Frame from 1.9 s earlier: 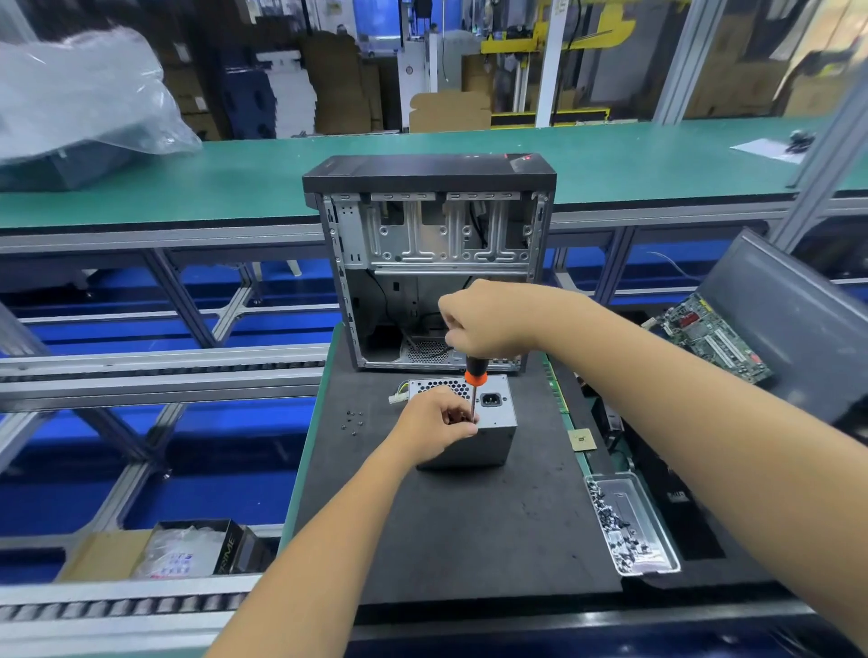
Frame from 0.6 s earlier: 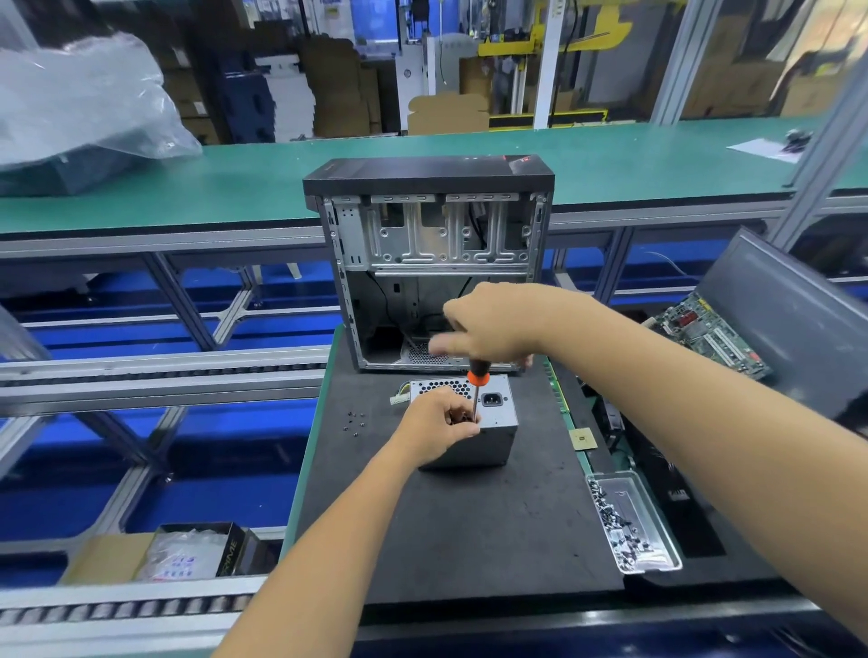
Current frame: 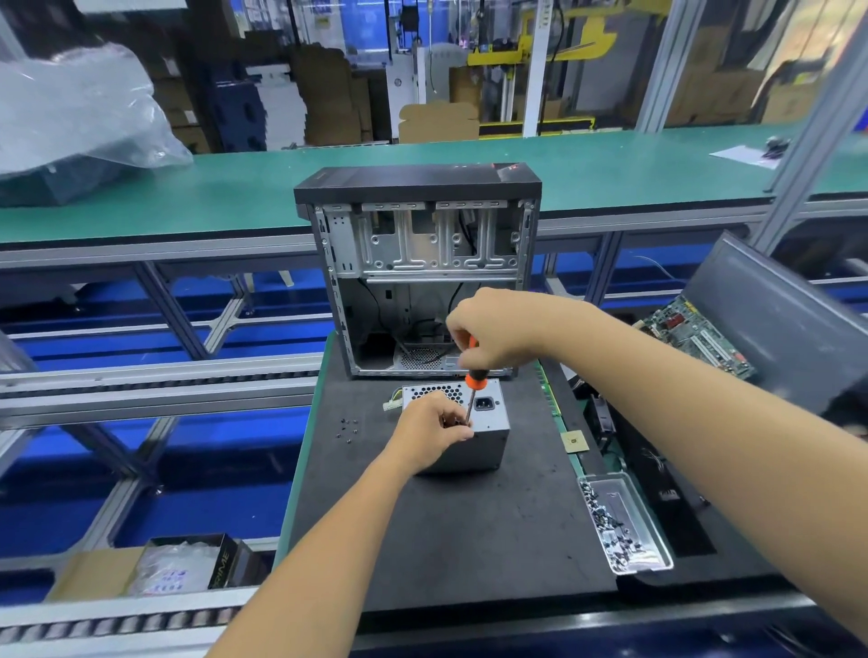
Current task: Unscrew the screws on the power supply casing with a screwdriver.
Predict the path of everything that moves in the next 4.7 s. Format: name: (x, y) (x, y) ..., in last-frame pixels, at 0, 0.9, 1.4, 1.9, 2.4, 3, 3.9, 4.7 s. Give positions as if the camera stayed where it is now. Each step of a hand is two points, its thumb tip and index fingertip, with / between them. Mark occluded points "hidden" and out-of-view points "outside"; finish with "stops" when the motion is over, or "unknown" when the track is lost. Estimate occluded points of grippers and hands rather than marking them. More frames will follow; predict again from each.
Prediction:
orange and black screwdriver: (476, 380) (478, 366) (485, 364) (470, 335) (391, 373) (379, 371) (381, 370) (496, 353)
left hand: (471, 432)/(468, 428) (471, 420)/(465, 424) (482, 416)/(469, 421) (419, 395)/(432, 388) (336, 414)/(352, 414) (349, 434)/(354, 436) (346, 428)/(352, 425) (470, 393)/(471, 402)
right hand: (460, 355)/(477, 348) (475, 344)/(475, 334) (481, 341)/(491, 330) (464, 309)/(470, 308) (405, 358)/(417, 374) (394, 366)/(410, 371) (393, 366)/(407, 368) (483, 329)/(511, 318)

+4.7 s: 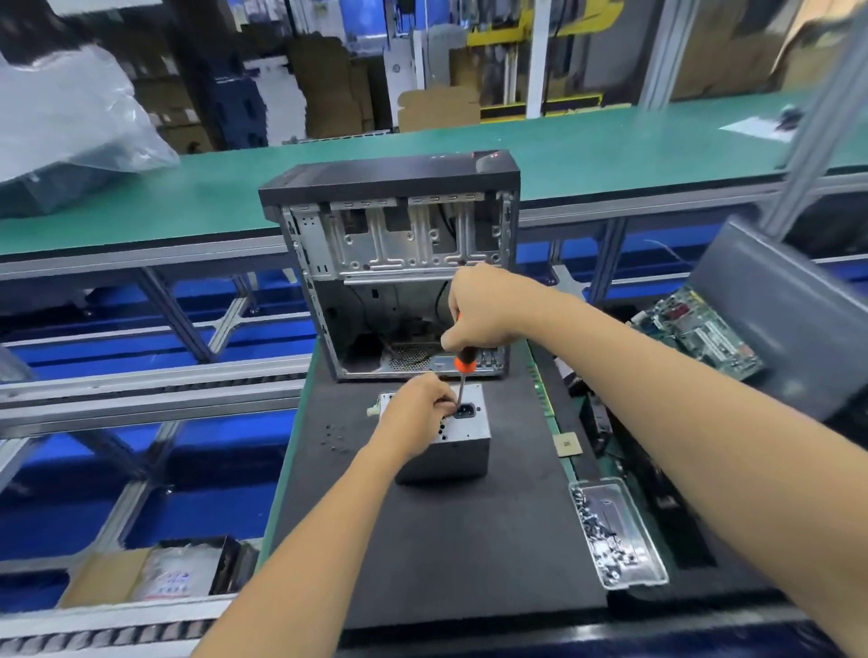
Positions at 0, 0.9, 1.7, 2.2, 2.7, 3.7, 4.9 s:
orange and black screwdriver: (465, 364) (451, 360) (447, 362) (441, 365) stops
right hand: (452, 337)/(479, 326) (436, 334)/(461, 318) (429, 337)/(455, 321) (422, 342)/(447, 340) (405, 312)/(426, 324) (397, 325)/(427, 326) (389, 305)/(433, 312)

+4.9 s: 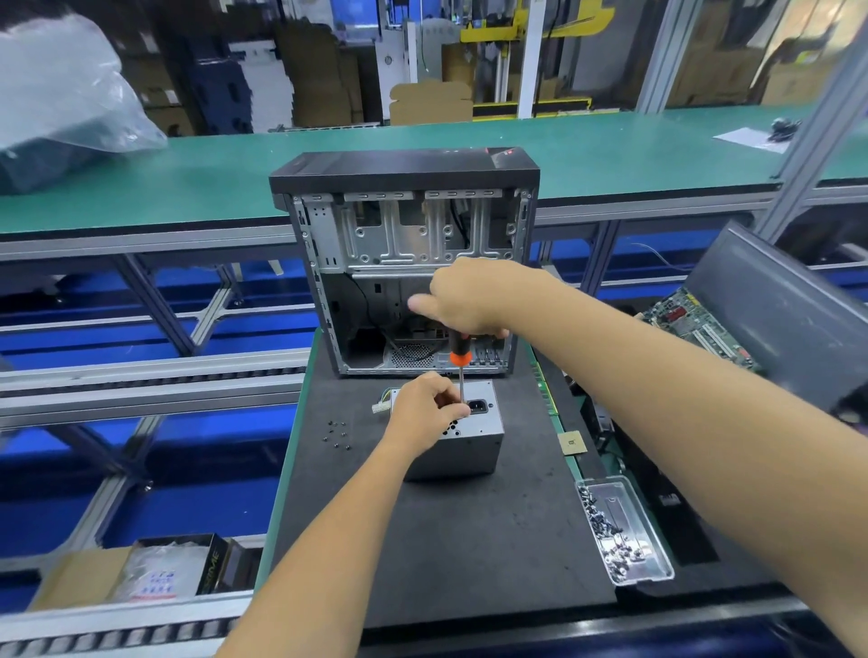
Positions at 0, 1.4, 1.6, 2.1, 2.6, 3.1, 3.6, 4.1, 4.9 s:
right hand: (414, 299)/(459, 308) (447, 319)/(455, 317) (448, 303)/(453, 309) (433, 303)/(464, 313) (449, 303)/(465, 306) (419, 308)/(465, 316) (425, 324)/(467, 318) (425, 345)/(439, 329) (449, 319)/(447, 310)

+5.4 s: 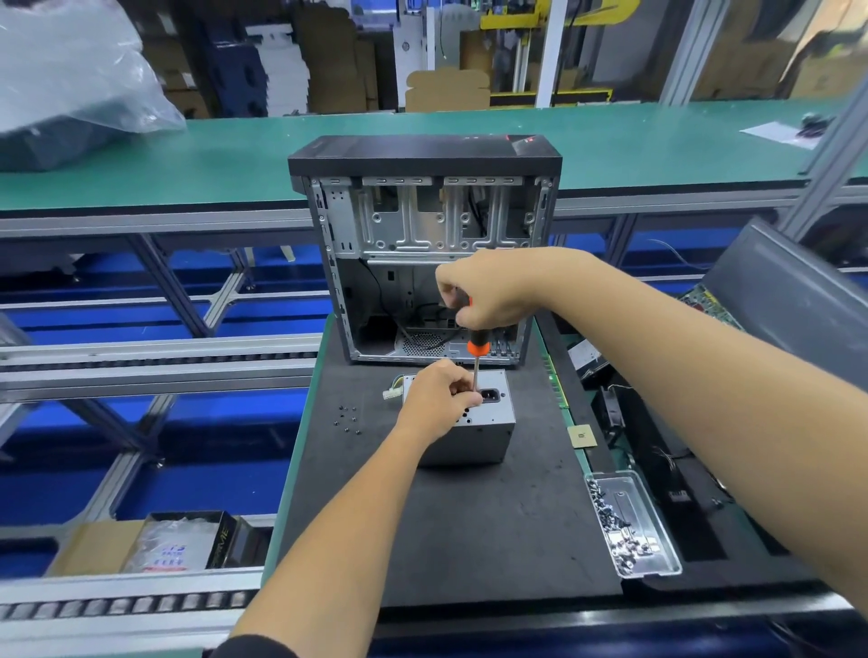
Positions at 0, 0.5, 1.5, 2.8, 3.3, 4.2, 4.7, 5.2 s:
orange and black screwdriver: (479, 346) (486, 345) (502, 339) (421, 369) (418, 369) (432, 316) (520, 330) (513, 341)
left hand: (477, 395)/(476, 395) (477, 392)/(472, 397) (480, 381)/(477, 381) (341, 428)/(356, 421) (333, 417)/(345, 417) (393, 349)/(392, 316) (504, 387)/(504, 390) (508, 392)/(503, 396)
right hand: (465, 308)/(459, 302) (469, 309)/(476, 303) (492, 310)/(500, 305) (432, 384)/(430, 369) (440, 383)/(423, 359) (433, 316)/(442, 304) (506, 304)/(522, 301) (496, 310)/(515, 299)

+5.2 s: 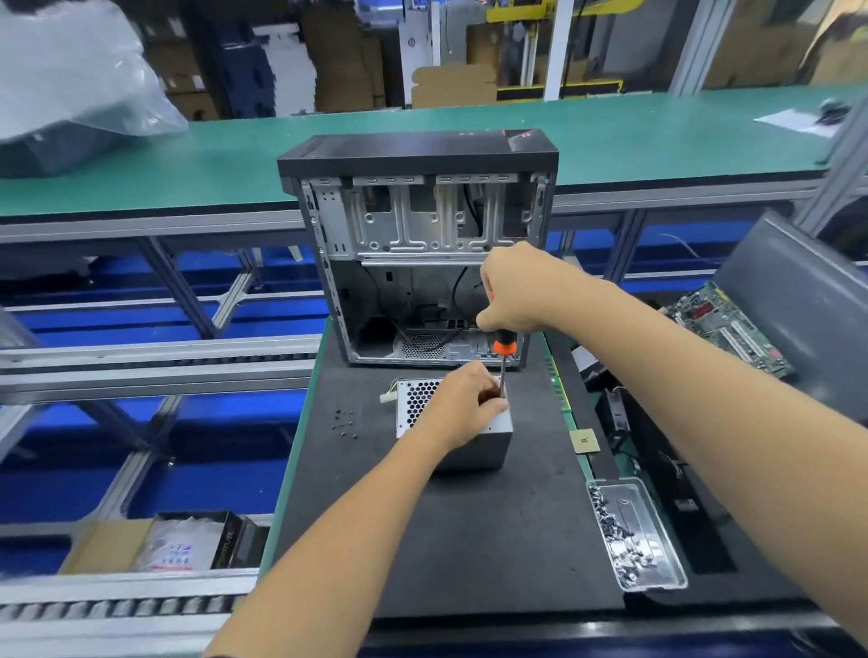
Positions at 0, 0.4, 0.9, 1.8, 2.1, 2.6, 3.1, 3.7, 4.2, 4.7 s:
right hand: (487, 314)/(506, 303) (480, 331)/(484, 332) (512, 330)/(495, 326) (480, 313)/(519, 313) (486, 335)/(491, 325) (495, 335)/(479, 311) (480, 336)/(480, 308) (464, 305)/(501, 306) (481, 293)/(516, 304) (478, 295)/(506, 307)

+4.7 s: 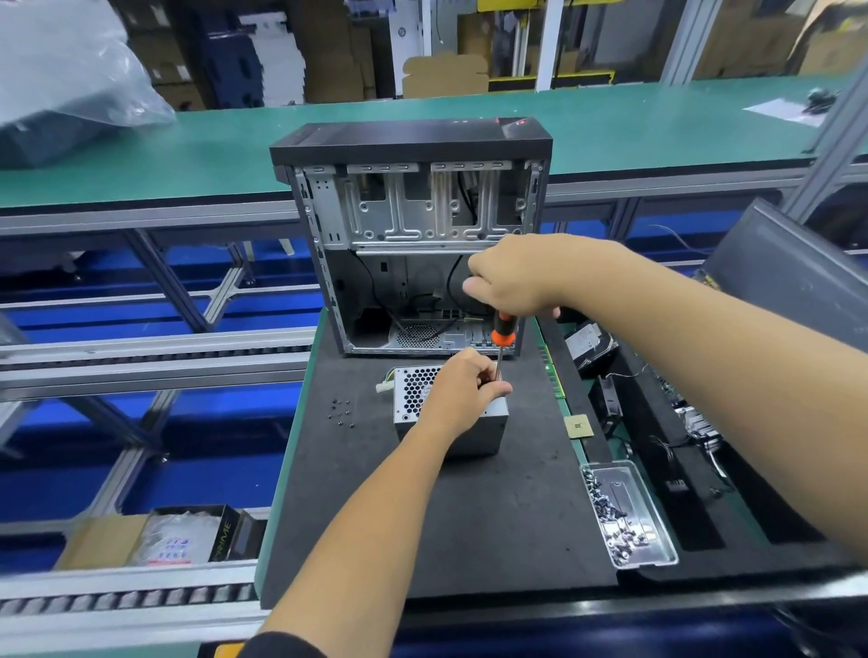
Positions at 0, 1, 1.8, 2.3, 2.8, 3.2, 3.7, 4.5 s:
left hand: (510, 384)/(489, 390) (509, 381)/(486, 388) (509, 381)/(485, 389) (510, 382)/(488, 387) (510, 382)/(488, 387) (490, 387)/(490, 386) (489, 384)/(499, 385) (484, 384)/(484, 384)
right hand: (474, 281)/(502, 293) (472, 284)/(502, 288) (477, 274)/(512, 279) (494, 276)/(518, 280) (471, 281)/(506, 289) (476, 304)/(492, 292) (487, 317)/(500, 297) (484, 315)/(470, 299)

